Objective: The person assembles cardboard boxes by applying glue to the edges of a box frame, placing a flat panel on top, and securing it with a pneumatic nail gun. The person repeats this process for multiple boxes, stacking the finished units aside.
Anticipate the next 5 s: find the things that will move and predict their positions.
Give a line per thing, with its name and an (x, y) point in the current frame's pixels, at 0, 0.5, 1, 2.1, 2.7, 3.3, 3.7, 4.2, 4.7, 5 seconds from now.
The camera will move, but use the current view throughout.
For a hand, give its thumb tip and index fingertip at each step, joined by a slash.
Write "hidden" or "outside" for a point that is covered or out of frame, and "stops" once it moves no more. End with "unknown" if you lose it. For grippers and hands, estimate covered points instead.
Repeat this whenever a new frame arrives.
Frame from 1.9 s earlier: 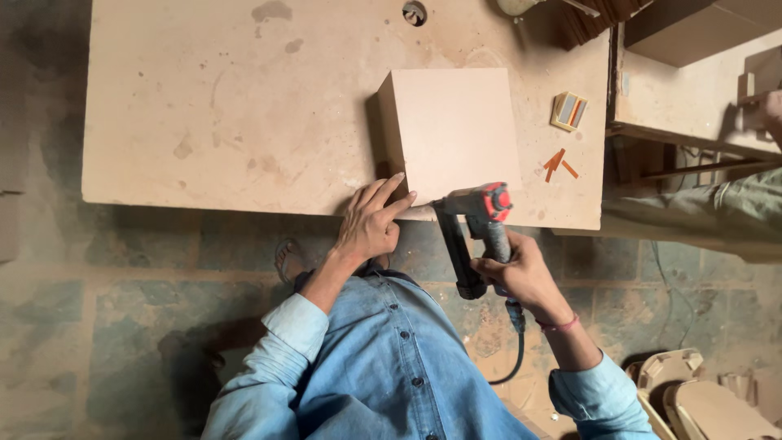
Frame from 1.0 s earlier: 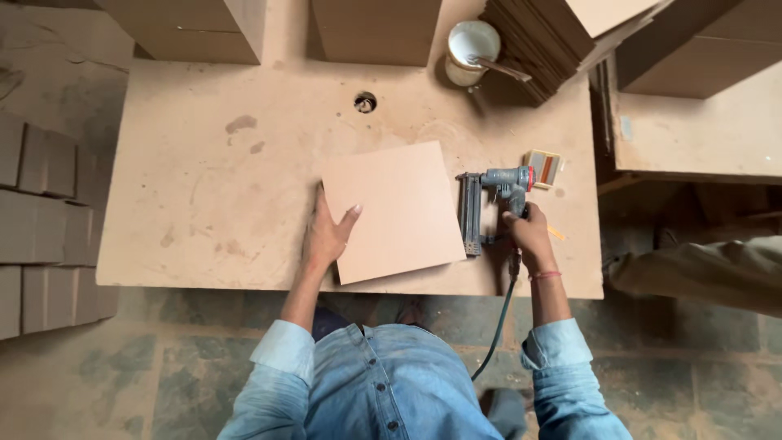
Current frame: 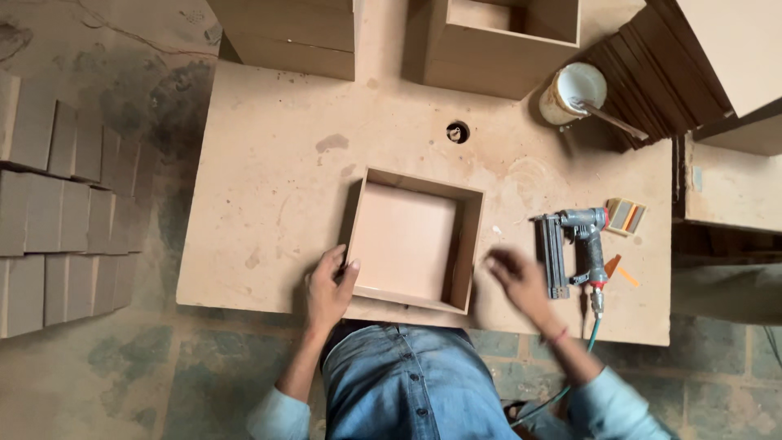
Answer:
square fibreboard box: (413, 242) (410, 240) (415, 233) (417, 237) (416, 251) (413, 249) (405, 246) (413, 253) (410, 255) (426, 252)
glue spatula with wooden handle: (610, 120) (605, 102) (593, 114) (605, 113) (499, 209) (484, 282) (474, 339) (475, 323) (420, 341) (463, 334)
left hand: (355, 263)/(342, 247) (353, 249)/(338, 241) (354, 244)/(339, 241) (356, 244)/(348, 223) (352, 251)/(345, 226) (351, 246)/(345, 222) (341, 246)/(334, 224) (339, 287)/(329, 259) (348, 268)/(373, 227) (393, 304)/(393, 264)
right hand: (488, 259)/(488, 245) (602, 103)/(598, 104) (605, 128)/(609, 130) (609, 121)/(602, 132) (511, 220)/(501, 201) (519, 287)/(494, 272) (514, 341)/(496, 326) (476, 361)/(480, 340) (434, 375)/(430, 346) (463, 371)/(473, 348)

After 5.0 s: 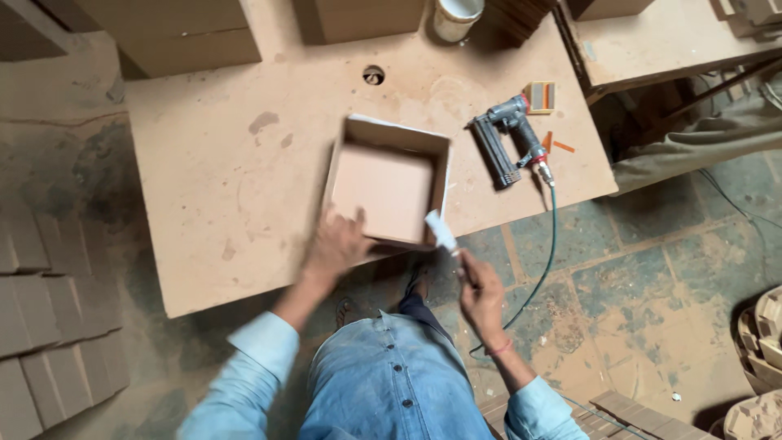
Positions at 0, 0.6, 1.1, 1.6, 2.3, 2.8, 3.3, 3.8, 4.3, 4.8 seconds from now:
square fibreboard box: (387, 181) (393, 189) (393, 193) (397, 181) (394, 180) (396, 177) (382, 160) stops
glue spatula with wooden handle: (448, 242) (416, 260) (434, 257) (442, 246) (516, 241) (484, 0) (494, 9) stops
flat square fibreboard panel: outside outside outside outside outside outside outside outside (382, 137) (384, 151)
left hand: (377, 242)/(363, 204) (321, 232)/(317, 218) (349, 236)/(358, 199) (389, 229)/(376, 215) (352, 256)/(333, 219) (394, 246)/(375, 216) (385, 226)/(361, 210) (394, 209)/(365, 178) (380, 217)/(328, 176) (378, 216)/(333, 181)
right hand: (461, 273)/(461, 247) (436, 294)/(429, 264) (444, 284)/(444, 261) (448, 279)/(451, 244) (519, 269)/(525, 249) outside outside (594, 29)/(603, 23) (446, 157)/(451, 132) (431, 163)/(438, 137)

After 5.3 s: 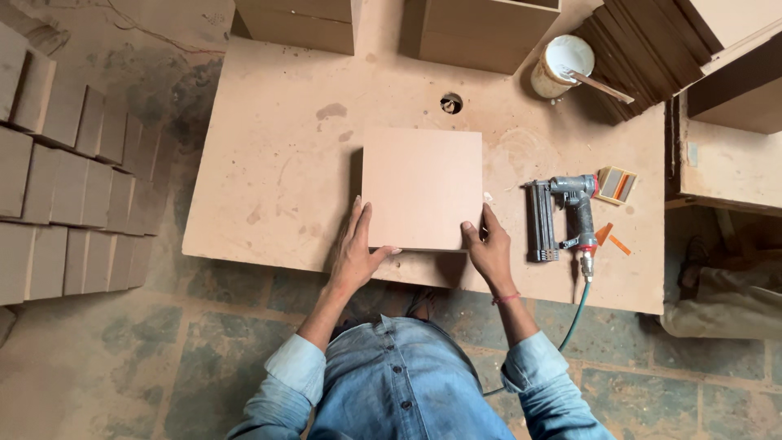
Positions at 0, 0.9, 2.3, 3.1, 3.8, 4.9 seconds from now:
grey and red pneumatic nail gun: (562, 215) (562, 215) (511, 290) (455, 285) (403, 279) (581, 316)
flat square fibreboard panel: (422, 188) (425, 188) (413, 190) (406, 191) (394, 189) (422, 195)
left hand: (397, 250)/(365, 201) (373, 249)/(361, 219) (379, 253)/(369, 223) (373, 251)/(369, 222) (356, 246)/(363, 224) (496, 175)/(482, 131)
right hand: (463, 220)/(482, 198) (481, 258)/(486, 235) (493, 308)/(501, 298) (435, 309)/(448, 298) (383, 307)/(397, 291) (565, 332)/(569, 321)

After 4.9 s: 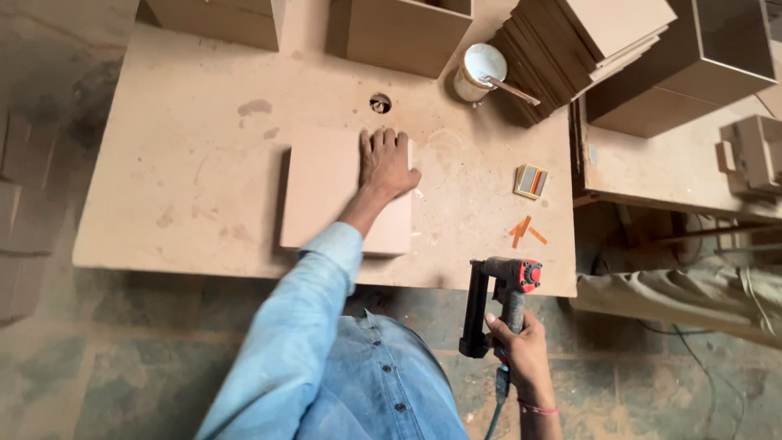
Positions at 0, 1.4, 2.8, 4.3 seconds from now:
square fibreboard box: (347, 196) (330, 229) (334, 233) (358, 211)
grey and red pneumatic nail gun: (502, 301) (464, 218) (426, 285) (485, 213)
flat square fibreboard panel: (347, 191) (328, 226) (334, 228) (359, 206)
left hand: (419, 171)/(403, 128) (414, 226)/(415, 202) (371, 302)/(343, 281) (423, 237)/(413, 202)
right hand: (487, 316)/(492, 306) (472, 243)/(472, 227) (449, 314)/(436, 294) (491, 238)/(492, 224)

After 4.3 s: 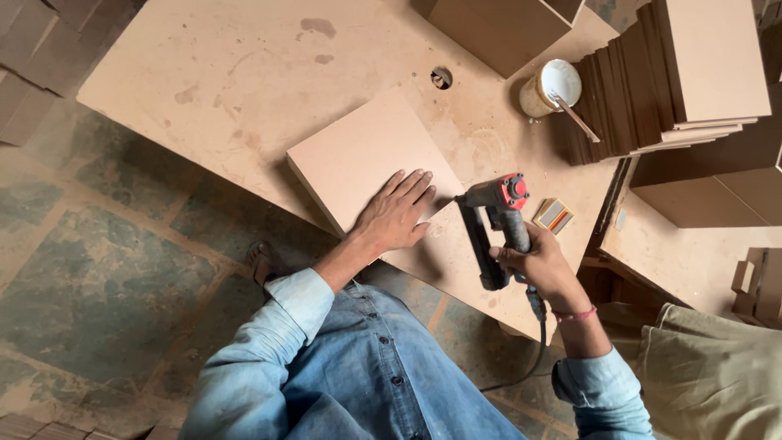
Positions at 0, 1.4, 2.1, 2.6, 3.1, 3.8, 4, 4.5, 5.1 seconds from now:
square fibreboard box: (373, 174) (378, 175) (406, 192) (402, 194) (404, 195) (402, 196) (400, 196) (398, 202) (346, 228)
grey and red pneumatic nail gun: (496, 226) (433, 271) (458, 313) (447, 317) (403, 295) (352, 269) (353, 273) (489, 286) (502, 200)
flat square fibreboard panel: (376, 169) (376, 173) (406, 188) (403, 189) (402, 189) (399, 189) (397, 188) (400, 193) (353, 222)
left hand: (425, 225)/(429, 188) (368, 273)/(373, 230) (351, 238)/(342, 202) (348, 238)/(342, 204) (336, 231)/(339, 208) (302, 225)/(335, 214) (301, 223)/(335, 213) (366, 172)/(353, 124) (304, 205)/(268, 178)
right hand: (491, 253)/(498, 241) (435, 307)/(432, 278) (439, 335)/(447, 336) (426, 333)/(438, 337) (383, 317)/(397, 305) (327, 293)/(349, 274) (330, 299)/(351, 281) (480, 291)/(481, 289) (469, 199)/(485, 185)

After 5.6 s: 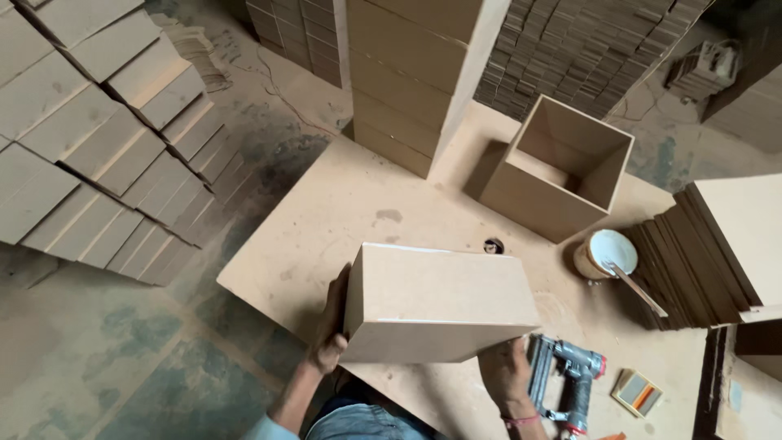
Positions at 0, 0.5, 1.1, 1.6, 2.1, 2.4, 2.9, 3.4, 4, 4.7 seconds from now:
square fibreboard box: (437, 303) (478, 50) outside outside outside outside hidden hidden hidden hidden
glue spatula with wooden handle: (638, 290) (638, 290) (638, 290) (638, 290) (638, 290) (638, 290) (638, 290) (639, 273) (613, 292) (618, 280)
flat square fibreboard panel: (437, 342) (443, 5) outside outside hidden hidden hidden hidden hidden hidden
open square fibreboard frame: (565, 161) (565, 161) (565, 161) (565, 161) (558, 165) (590, 138) (418, 289) (410, 307) (408, 326) (416, 324)
left hand: (335, 334)/(341, 269) (229, 35)/(303, 34) outside outside unknown
right hand: (523, 334)/(496, 304) (549, 162)/(548, 108) outside outside (531, 192)/(533, 176) (549, 179)/(550, 164) (473, 302)/(475, 297) (635, 268)/(638, 276) (616, 290)/(607, 295) (627, 286)/(620, 283)

